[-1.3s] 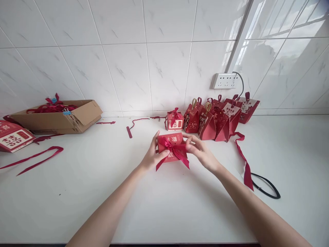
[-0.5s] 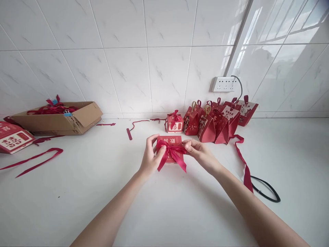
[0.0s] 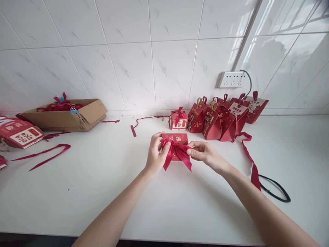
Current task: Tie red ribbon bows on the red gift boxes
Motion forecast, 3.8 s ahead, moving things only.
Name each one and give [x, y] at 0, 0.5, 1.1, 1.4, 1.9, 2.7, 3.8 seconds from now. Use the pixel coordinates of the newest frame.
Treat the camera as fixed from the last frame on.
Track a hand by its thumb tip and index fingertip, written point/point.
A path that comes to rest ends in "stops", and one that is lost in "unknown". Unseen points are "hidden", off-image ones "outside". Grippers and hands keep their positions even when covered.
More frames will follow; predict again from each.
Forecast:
left hand: [168, 141]/[167, 141] [167, 142]/[168, 143] [166, 140]/[169, 143] [165, 140]/[169, 142] [167, 141]/[172, 145] [166, 141]/[171, 147] [184, 158]/[168, 133]
right hand: [186, 149]/[189, 155] [187, 142]/[190, 149] [186, 143]/[193, 145] [190, 143]/[194, 142] [193, 140]/[201, 143] [192, 142]/[194, 143] [185, 146]/[185, 135]

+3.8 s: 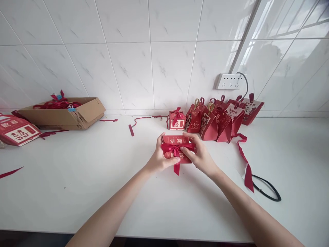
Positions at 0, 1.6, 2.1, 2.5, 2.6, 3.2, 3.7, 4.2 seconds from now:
red gift box with ribbon bow: [176, 150] [168, 143] [169, 145] [168, 144] [168, 144] [169, 144] [167, 144] [170, 146]
left hand: [180, 158]/[165, 133] [171, 143]/[155, 137] unknown
right hand: [181, 146]/[182, 136] [165, 159]/[170, 168] [166, 164]/[173, 171] [166, 170]/[172, 176] [166, 171]/[172, 176] [182, 143]/[186, 152] [181, 156]/[186, 156] [185, 137]/[188, 153]

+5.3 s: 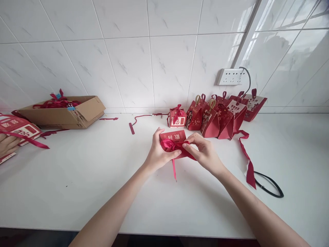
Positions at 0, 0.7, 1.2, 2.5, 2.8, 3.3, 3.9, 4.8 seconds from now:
red gift box with ribbon bow: [174, 144] [174, 145] [174, 154] [174, 143] [174, 143] [176, 143] [174, 148] [184, 143]
left hand: [180, 151]/[164, 130] [168, 140]/[163, 133] [161, 136]/[160, 140] [161, 136]/[162, 137] [161, 136]/[162, 137] [161, 138]/[160, 142] [160, 133]/[160, 138] [178, 164]/[163, 131]
right hand: [182, 142]/[184, 147] [183, 143]/[186, 147] [185, 137]/[190, 147] [187, 138]/[193, 146] [186, 139]/[192, 147] [186, 140]/[193, 147] [181, 161]/[183, 128] [187, 138]/[175, 145]

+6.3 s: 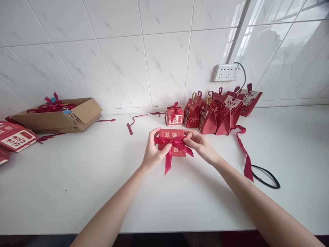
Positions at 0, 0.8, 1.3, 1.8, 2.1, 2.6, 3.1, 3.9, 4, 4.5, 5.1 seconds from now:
left hand: [170, 144]/[161, 129] [164, 138]/[162, 143] [165, 137]/[162, 143] [173, 144]/[164, 141] [173, 144]/[163, 142] [165, 137]/[163, 142] [165, 137]/[163, 141] [174, 143]/[160, 132] [174, 142]/[160, 132] [176, 144]/[162, 135] [177, 149]/[163, 134]
right hand: [183, 139]/[188, 144] [186, 135]/[189, 142] [187, 135]/[190, 141] [186, 139]/[190, 144] [184, 140]/[189, 144] [186, 136]/[190, 144] [187, 136]/[187, 144] [186, 151]/[194, 157] [183, 156]/[191, 164] [180, 162]/[188, 173] [185, 138]/[190, 144]

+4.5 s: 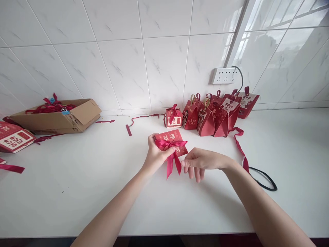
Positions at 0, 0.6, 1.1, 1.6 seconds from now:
right hand: [178, 163]/[187, 174] [183, 139]/[189, 146] [183, 136]/[186, 143] [180, 141]/[182, 145]

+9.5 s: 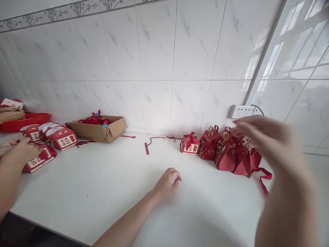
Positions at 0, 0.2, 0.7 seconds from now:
red tapered gift box with gold loop: [225, 155] [223, 155] [217, 142]
left hand: [175, 180]/[180, 183] [174, 179]/[180, 182] [182, 143]/[184, 143]

